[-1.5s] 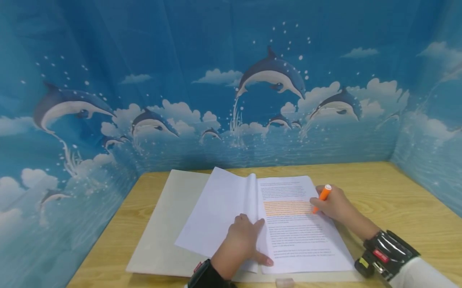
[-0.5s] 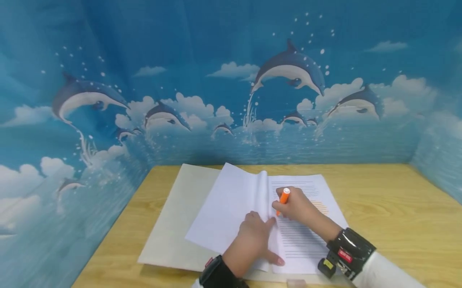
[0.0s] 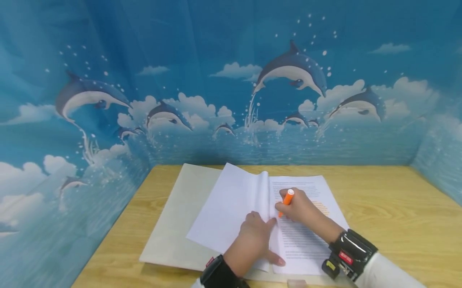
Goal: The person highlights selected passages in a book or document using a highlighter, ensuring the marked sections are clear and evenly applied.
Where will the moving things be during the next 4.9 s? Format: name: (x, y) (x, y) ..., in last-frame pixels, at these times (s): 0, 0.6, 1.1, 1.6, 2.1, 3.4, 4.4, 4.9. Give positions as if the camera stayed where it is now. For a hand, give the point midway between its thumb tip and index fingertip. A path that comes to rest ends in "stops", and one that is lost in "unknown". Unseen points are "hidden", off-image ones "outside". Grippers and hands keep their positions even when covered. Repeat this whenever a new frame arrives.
orange highlighter: (287, 202) (294, 202) (303, 202) (311, 202) (322, 202) (334, 201) (286, 204) (292, 204)
right hand: (282, 205) (290, 205) (297, 206) (307, 205) (316, 206) (327, 204) (282, 208) (287, 208)

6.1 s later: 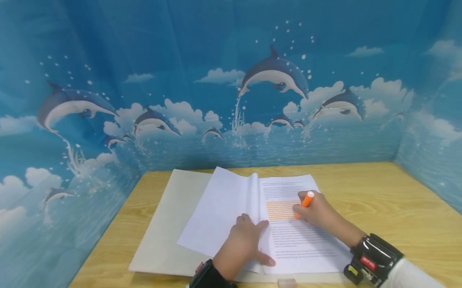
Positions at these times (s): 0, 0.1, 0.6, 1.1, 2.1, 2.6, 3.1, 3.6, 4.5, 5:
orange highlighter: (305, 204) (308, 204) (321, 203) (329, 203) (277, 207) (276, 207) (283, 205) (294, 204) (312, 204) (328, 204)
right hand: (301, 208) (303, 207) (317, 207) (323, 207) (270, 212) (270, 211) (279, 210) (289, 209) (308, 208) (322, 208)

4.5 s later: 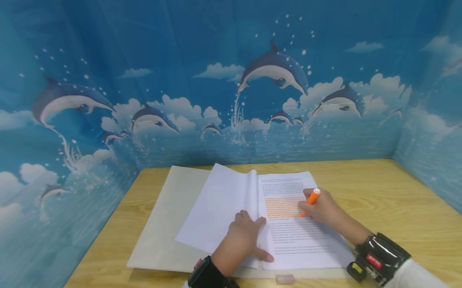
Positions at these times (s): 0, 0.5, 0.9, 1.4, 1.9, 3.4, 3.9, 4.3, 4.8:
orange highlighter: (311, 201) (327, 202) (325, 203) (267, 216) (259, 216) (311, 200) (340, 195) (356, 217) (355, 233)
translucent highlighter cap: (284, 279) (284, 279) (284, 279) hidden hidden hidden (290, 266) (274, 204) (279, 208)
left hand: (267, 240) (266, 240) (265, 242) (265, 245) (265, 243) (271, 249) (288, 270) (275, 209) (279, 212)
right hand: (307, 205) (321, 205) (316, 203) (275, 211) (272, 212) (299, 198) (301, 189) (299, 195) (292, 208)

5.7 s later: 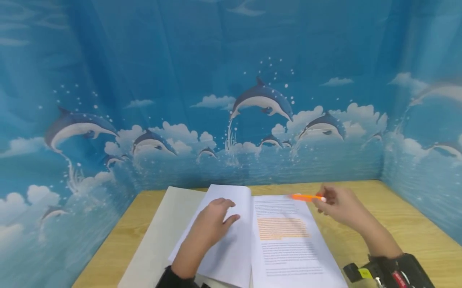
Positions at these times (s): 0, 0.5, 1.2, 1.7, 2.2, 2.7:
orange highlighter: (310, 198) (349, 225) stops
translucent highlighter cap: (295, 196) (336, 211) stops
cream-covered document booklet: (249, 242) (249, 242) (260, 236) (272, 233) (265, 240) (263, 241)
left hand: (233, 212) (161, 228) (185, 193) (243, 220) (246, 239) unknown
right hand: (314, 204) (354, 231) (325, 229) (310, 229) (300, 230) unknown

